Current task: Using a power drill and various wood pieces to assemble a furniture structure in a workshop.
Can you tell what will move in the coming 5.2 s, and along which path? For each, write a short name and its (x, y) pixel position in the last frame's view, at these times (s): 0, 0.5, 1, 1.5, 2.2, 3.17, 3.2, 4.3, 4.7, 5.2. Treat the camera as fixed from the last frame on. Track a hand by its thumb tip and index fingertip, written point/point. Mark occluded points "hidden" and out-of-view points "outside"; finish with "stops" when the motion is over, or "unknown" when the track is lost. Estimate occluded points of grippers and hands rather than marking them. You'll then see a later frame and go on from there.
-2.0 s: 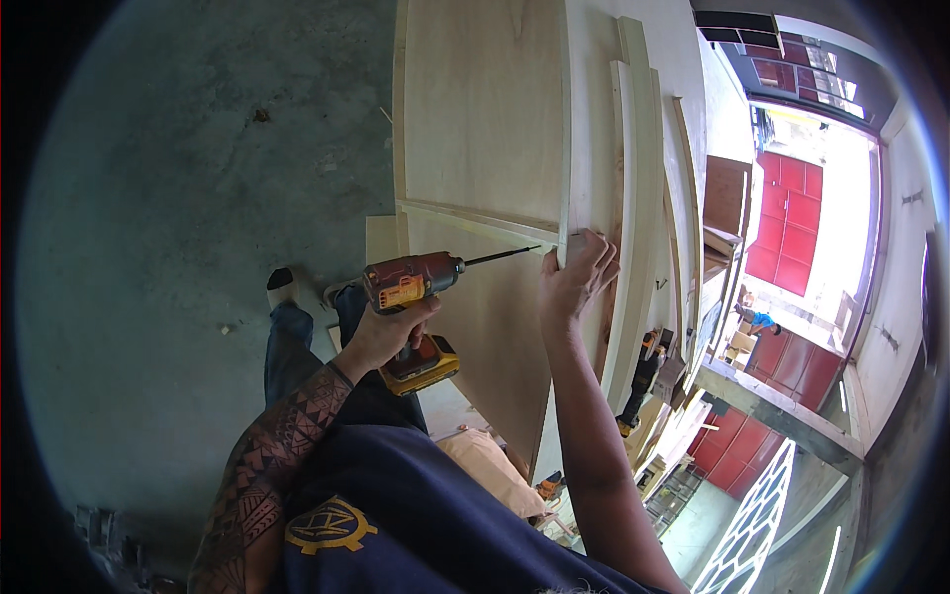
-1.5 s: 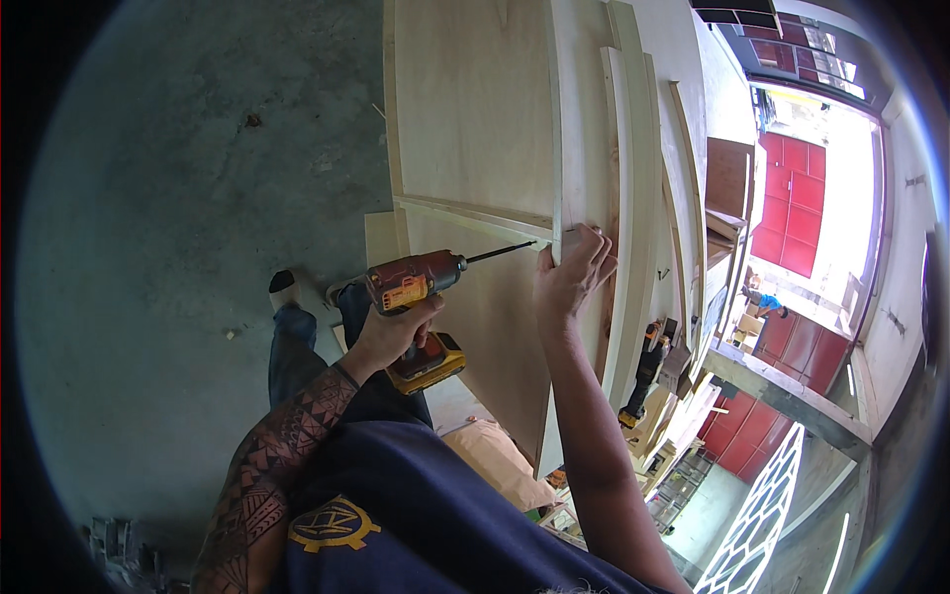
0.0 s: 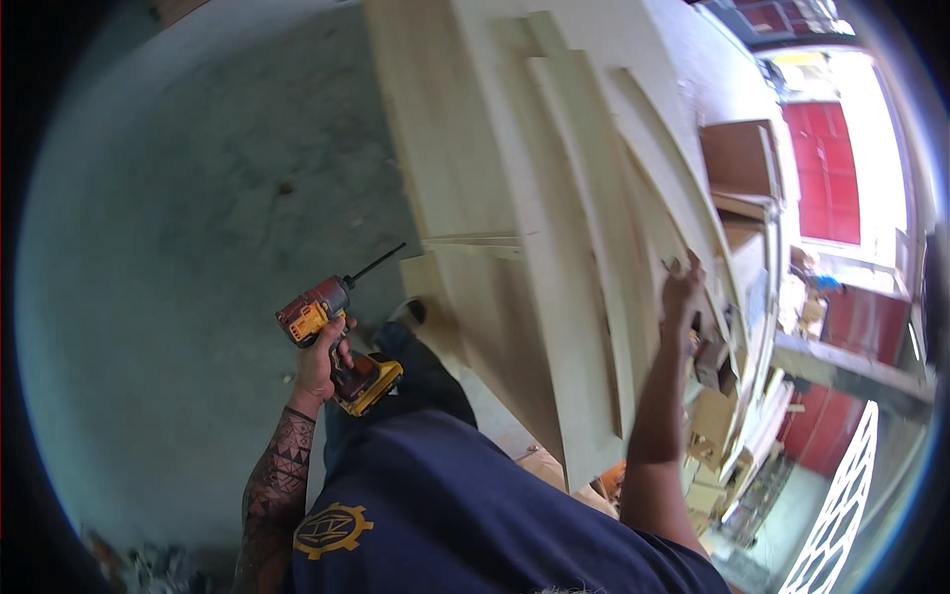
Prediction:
yellow and red cordless impact driver: (315, 315) (318, 332) (391, 256) (400, 254) (390, 280) (395, 270) (397, 271) (356, 290) stops
yellow and black battery pack: (370, 386) (378, 385) (408, 310) (402, 311) (397, 323) (400, 312) (401, 312) (381, 339) (381, 338) (386, 348)
left hand: (339, 319)/(343, 319) (338, 332)/(346, 341) (409, 259)/(406, 270) (415, 263)/(409, 274) (404, 287)/(401, 293) (409, 280)/(404, 282) (410, 278)/(405, 281) (369, 300)/(372, 301) (371, 299)/(373, 300) (372, 300)/(380, 311)
right hand: (676, 261)/(689, 251) (692, 274)/(692, 267) (508, 412)/(508, 425) (437, 332)/(436, 333) (440, 287)/(442, 284) (463, 276)/(458, 275) (462, 276)/(458, 274) (449, 270)/(445, 270) (438, 267)/(434, 268) (445, 270)/(437, 274)

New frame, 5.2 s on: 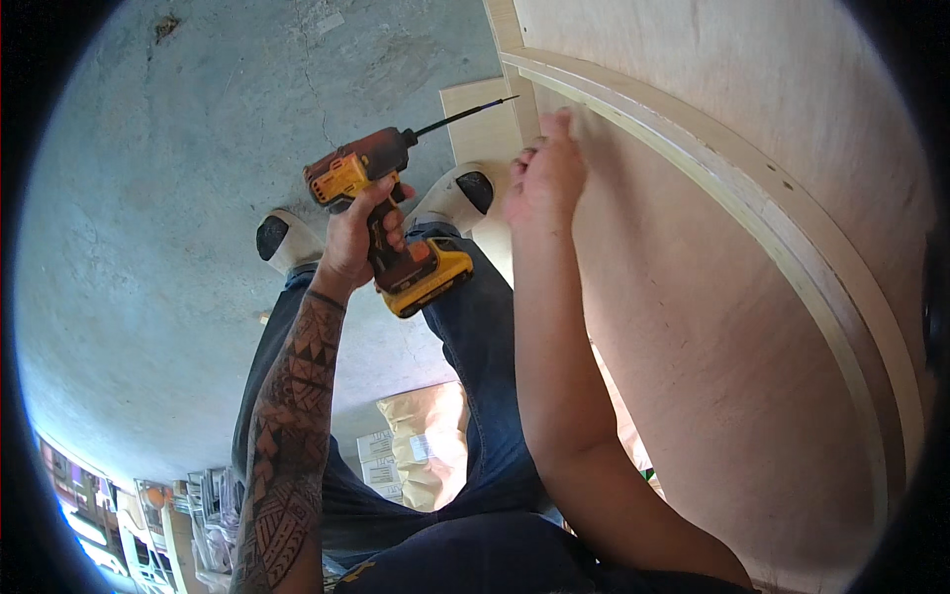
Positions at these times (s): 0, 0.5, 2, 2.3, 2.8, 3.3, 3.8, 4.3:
yellow and black battery pack: (426, 279) (437, 279) (442, 286) (433, 292) (439, 290) (428, 293) (445, 288) (437, 286)
left hand: (387, 179)/(405, 194) (392, 169)/(413, 183) (380, 174)/(411, 190) (369, 192)/(398, 204) (386, 182)/(410, 193) (395, 180)/(408, 193) (389, 179)/(418, 193) (388, 171)/(403, 192)
right hand: (551, 111)/(528, 114) (605, 128)/(568, 123) (574, 120)/(550, 118) (524, 117)/(523, 111) (539, 104)/(535, 100) (540, 93)/(534, 92) (529, 84)/(525, 80) (518, 223)/(522, 208)

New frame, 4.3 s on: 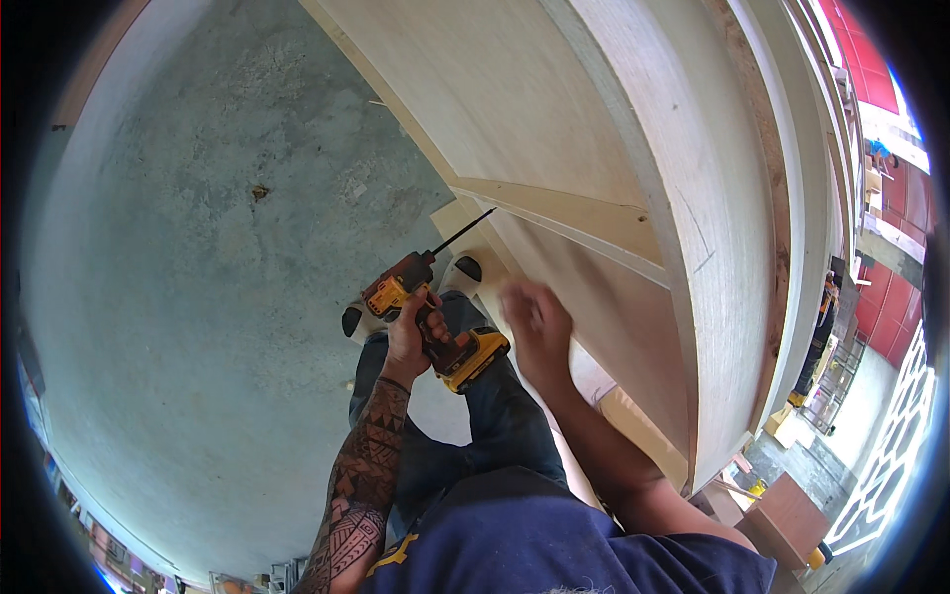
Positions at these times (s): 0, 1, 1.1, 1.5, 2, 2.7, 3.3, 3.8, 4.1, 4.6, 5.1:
yellow and red cordless impact driver: (398, 287) (406, 281) (403, 282) (371, 323) (795, 490) (754, 510) (757, 491) (737, 408) (836, 457) hidden hidden
yellow and black battery pack: (473, 361) (484, 354) (480, 355) (468, 407) (770, 548) (739, 525) (822, 498) (806, 499) (877, 410) (870, 356) (853, 309)
small black screw: (491, 211) (497, 203) (490, 204) (496, 216) (924, 329) (811, 453) hidden hidden hidden hidden hidden
left hand: (419, 290)/(433, 302) (428, 285)/(447, 293) (423, 285)/(444, 291) (401, 334)/(424, 333) (754, 589)/(780, 497) (787, 498)/(765, 492) (863, 516)/(862, 485) (841, 521)/(843, 483) (906, 428)/(909, 387) (881, 356)/(879, 343) (858, 307)/(854, 300)
right hand: (506, 299)/(507, 289) (717, 363)/(749, 332) (705, 348)/(737, 318) (707, 277)/(729, 259) (777, 513)/(789, 460) (751, 503)/(757, 483) (739, 495)/(755, 475) (740, 398)/(743, 394) (844, 434)/(846, 417) (846, 465)/(857, 446) (827, 414)/(824, 410)

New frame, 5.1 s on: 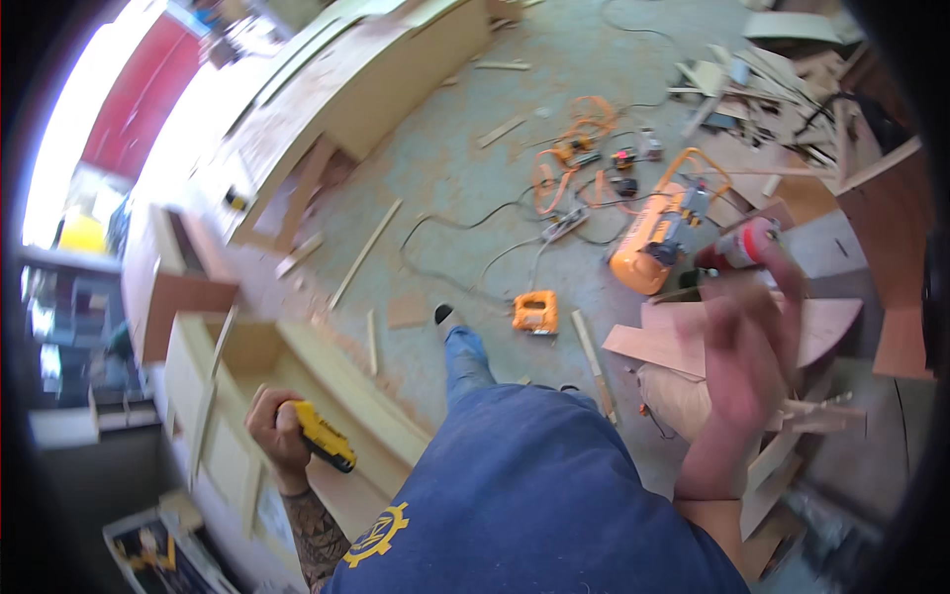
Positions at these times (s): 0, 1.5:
yellow and black battery pack: (322, 435) (481, 10)
left hand: (291, 398)/(298, 397) outside/(494, 5)
right hand: (752, 335)/(737, 268) (623, 148)/(626, 156)

